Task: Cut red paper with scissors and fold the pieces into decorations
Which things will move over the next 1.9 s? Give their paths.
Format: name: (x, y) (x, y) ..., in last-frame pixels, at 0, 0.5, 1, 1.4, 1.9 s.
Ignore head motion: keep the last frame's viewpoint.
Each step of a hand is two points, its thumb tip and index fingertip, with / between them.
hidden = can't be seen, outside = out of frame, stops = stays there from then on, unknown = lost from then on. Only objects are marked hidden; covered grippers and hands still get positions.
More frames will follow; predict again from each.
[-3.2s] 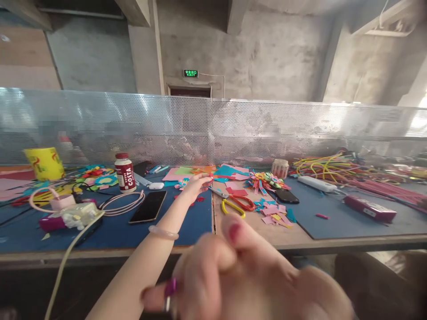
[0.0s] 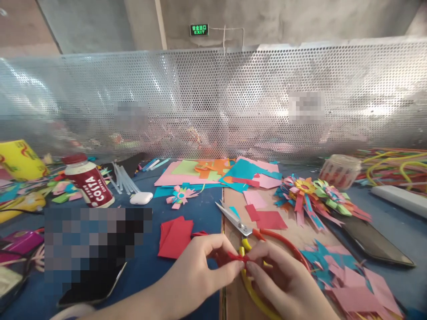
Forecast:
small folded red paper piece: (239, 259) (240, 268) (239, 253) (241, 257) (233, 240)
left hand: (244, 262)/(239, 268) (245, 277)/(241, 279) (240, 256)/(241, 263) (244, 260)/(243, 267) (233, 240)/(233, 246)

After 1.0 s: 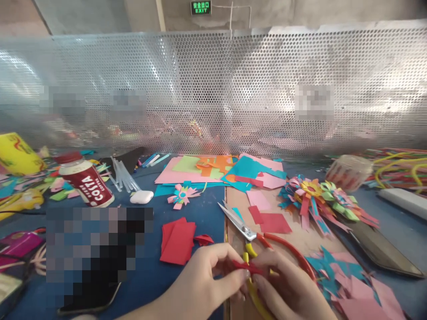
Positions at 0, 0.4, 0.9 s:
small folded red paper piece: (246, 267) (247, 271) (239, 252)
left hand: (247, 271)/(247, 277) (252, 276)/(249, 281) (240, 253)/(239, 258)

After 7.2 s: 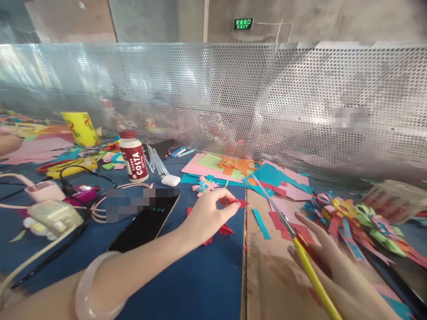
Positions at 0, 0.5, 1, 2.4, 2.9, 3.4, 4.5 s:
scissors with red and yellow handles: (295, 236) (279, 238) (274, 239) (287, 260) stops
small folded red paper piece: (237, 203) (230, 215) (235, 217) (228, 222) (229, 223) (230, 225) (231, 234)
small folded red paper piece: (225, 230) (225, 230) (225, 230) (233, 225) (230, 230) (232, 232) (232, 239)
red paper square: (202, 229) (202, 229) (202, 229) (202, 229) (202, 229) (199, 226) (218, 207)
left hand: (240, 203)/(237, 208) (233, 215)/(227, 219) (237, 215)/(231, 217) (222, 224)/(224, 224) (216, 212)/(215, 207) (209, 222)/(206, 210) (225, 199)/(226, 197)
right hand: (297, 250)/(299, 218) (292, 256)/(297, 218) (277, 234)/(267, 219) (233, 228)/(233, 222) (240, 228)/(237, 231) (241, 222)/(238, 220) (241, 216)/(238, 197)

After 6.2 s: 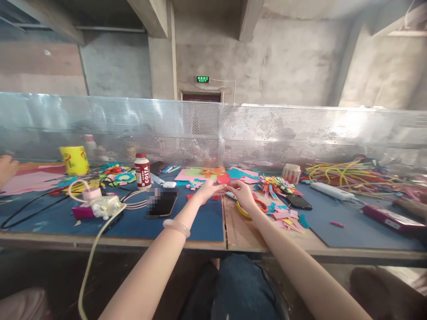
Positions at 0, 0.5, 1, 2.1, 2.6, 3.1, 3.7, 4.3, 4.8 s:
red paper square: (223, 180) (224, 183) (223, 182) (224, 183) (224, 183) (221, 182) (223, 183) (225, 183) (229, 187)

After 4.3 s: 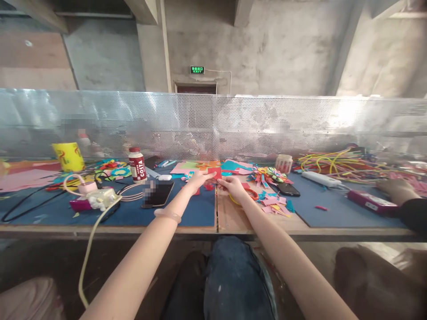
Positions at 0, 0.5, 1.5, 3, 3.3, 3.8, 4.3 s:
scissors with red and yellow handles: (239, 193) (239, 193) (239, 193) (233, 177) (233, 164) (234, 166) (251, 167)
red paper square: (215, 173) (217, 176) (217, 174) (219, 163) (221, 166) (224, 173) (215, 162)
left hand: (216, 174)/(217, 177) (218, 174)/(218, 178) (216, 171)/(216, 175) (218, 163)/(221, 165) (220, 166)/(224, 167) (223, 172)/(226, 174) (218, 162)/(220, 162)
right hand: (218, 180)/(218, 184) (217, 179)/(219, 185) (218, 179)/(219, 187) (230, 178)/(234, 185) (230, 171)/(232, 172) (229, 178)/(236, 172) (245, 176)/(249, 170)

